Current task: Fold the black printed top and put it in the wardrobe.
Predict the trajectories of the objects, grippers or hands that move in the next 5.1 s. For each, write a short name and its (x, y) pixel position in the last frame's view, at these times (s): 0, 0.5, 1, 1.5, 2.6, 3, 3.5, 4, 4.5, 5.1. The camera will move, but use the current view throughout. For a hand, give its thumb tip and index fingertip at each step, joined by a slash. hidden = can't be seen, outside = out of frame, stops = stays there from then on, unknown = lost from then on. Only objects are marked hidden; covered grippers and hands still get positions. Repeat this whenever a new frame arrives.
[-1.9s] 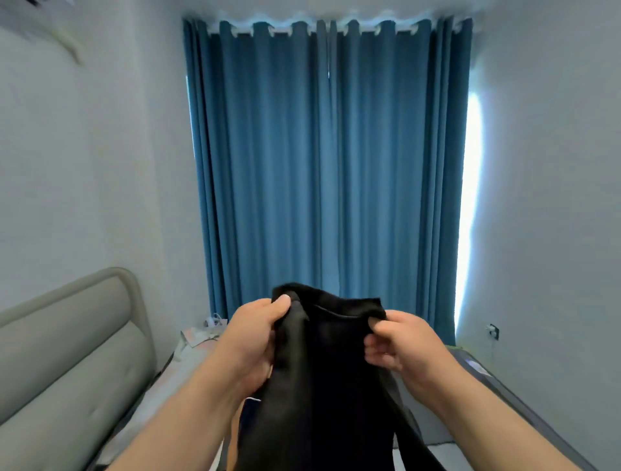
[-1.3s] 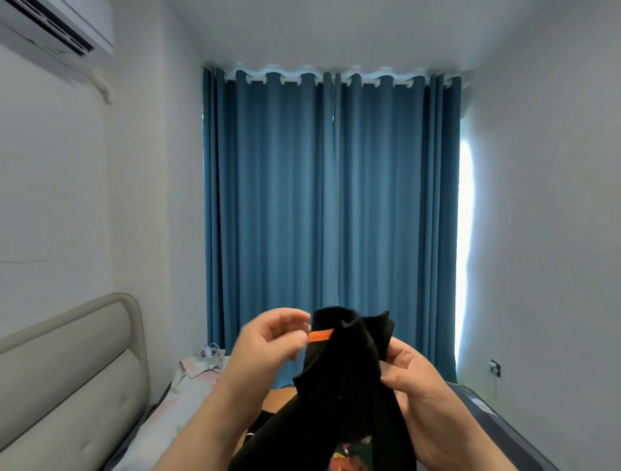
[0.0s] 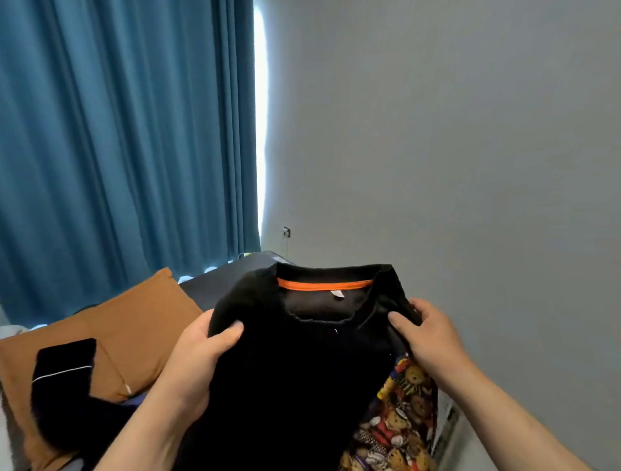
black sweatshirt with teddy bear print: (306, 398) (376, 362) (438, 317) (421, 326) (340, 365) (319, 357) (299, 338) (302, 340) (317, 349) (317, 349)
left hand: (249, 332)/(252, 319) (303, 317)/(291, 319) (391, 298)/(384, 301) (366, 311)/(362, 321) (305, 375)/(307, 371) (272, 349)/(271, 352) (255, 334)/(250, 336) (256, 332)/(251, 335) (317, 338)/(307, 339) (341, 344)/(329, 345)
right hand: (388, 315)/(385, 313) (428, 278)/(422, 274) (454, 272)/(457, 274) (442, 278)/(447, 272) (349, 332)/(344, 330) (327, 317)/(321, 312) (307, 302)/(312, 305) (308, 302)/(310, 295) (337, 337)/(331, 329) (335, 329)/(328, 323)

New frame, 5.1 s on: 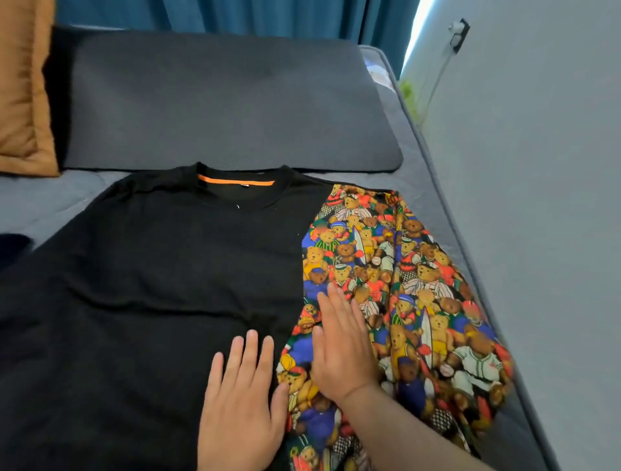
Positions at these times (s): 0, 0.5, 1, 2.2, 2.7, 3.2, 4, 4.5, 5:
black sweatshirt with teddy bear print: (228, 345) (259, 366) (318, 332) hidden (508, 215) (383, 300) (132, 454) (155, 442) hidden
left hand: (280, 385)/(264, 349) (281, 381)/(256, 337) (473, 318)/(441, 264) unknown
right hand: (313, 323)/(316, 288) (507, 423)/(541, 388) outside unknown

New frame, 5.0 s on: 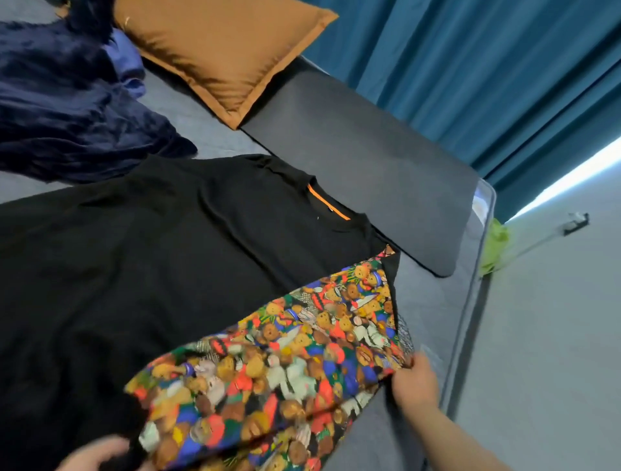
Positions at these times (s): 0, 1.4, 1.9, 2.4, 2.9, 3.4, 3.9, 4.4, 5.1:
black sweatshirt with teddy bear print: hidden (189, 329) (189, 329) (189, 329) (189, 329) (189, 329) (189, 329) (205, 266) (202, 259)

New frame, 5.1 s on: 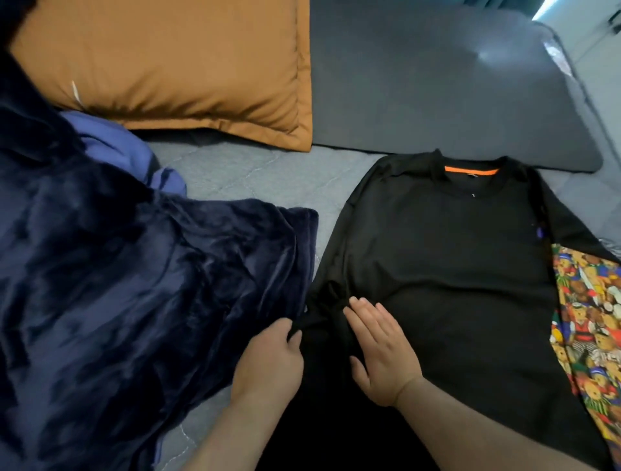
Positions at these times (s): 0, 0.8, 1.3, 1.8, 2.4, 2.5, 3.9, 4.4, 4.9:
black sweatshirt with teddy bear print: (446, 325) (416, 266) (399, 264) (462, 326) (486, 367) (488, 369) (489, 376) (482, 364) (466, 309)
left hand: (300, 323)/(300, 334) (172, 315)/(172, 315) (168, 308)/(145, 290) (208, 304)/(219, 313) (389, 467)/outside (411, 470)/(406, 470) outside/(366, 458) (343, 386)/(354, 378) (298, 279)/(318, 278)
right hand: (348, 359)/(347, 311) (281, 279)/(284, 256) (176, 243)/(181, 241) (352, 319)/(347, 279) outside outside outside (398, 389)/(389, 385) (359, 225)/(351, 238)

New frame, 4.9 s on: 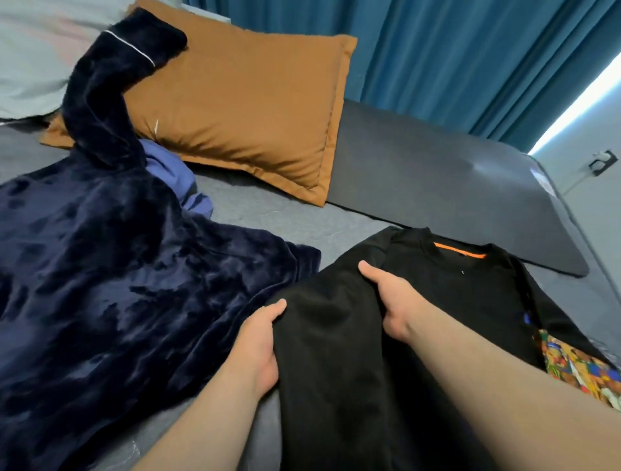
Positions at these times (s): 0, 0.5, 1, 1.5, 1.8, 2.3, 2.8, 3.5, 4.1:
black sweatshirt with teddy bear print: (451, 379) (430, 352) (443, 358) (442, 354) (449, 360) (481, 446) outside outside outside
left hand: (290, 301)/(308, 305) (295, 280)/(308, 283) (326, 294)/(326, 289) (318, 314)/(308, 293) (315, 305)/(308, 293) (327, 328)/(285, 298) outside outside outside
right hand: (354, 264)/(345, 277) (357, 232)/(343, 253) (400, 256)/(389, 269) (366, 231)/(357, 241) (371, 302)/(360, 314) outside outside outside outside

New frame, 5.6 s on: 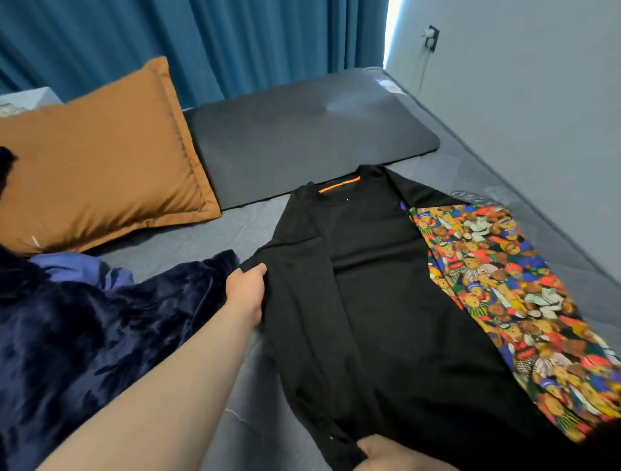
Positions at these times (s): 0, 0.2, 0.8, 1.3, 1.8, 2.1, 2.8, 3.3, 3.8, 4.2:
black sweatshirt with teddy bear print: (403, 320) (444, 316) (529, 314) (493, 311) (507, 331) (530, 378) outside hidden outside outside
left hand: (265, 269)/(265, 267) (299, 240)/(299, 241) (484, 186)/(471, 194) (553, 387)/(495, 351) (504, 465)/(495, 463) outside outside unknown
right hand: outside (433, 452)/(413, 448) outside/(602, 367) (609, 381)/(606, 376) outside/(610, 406) outside outside unknown

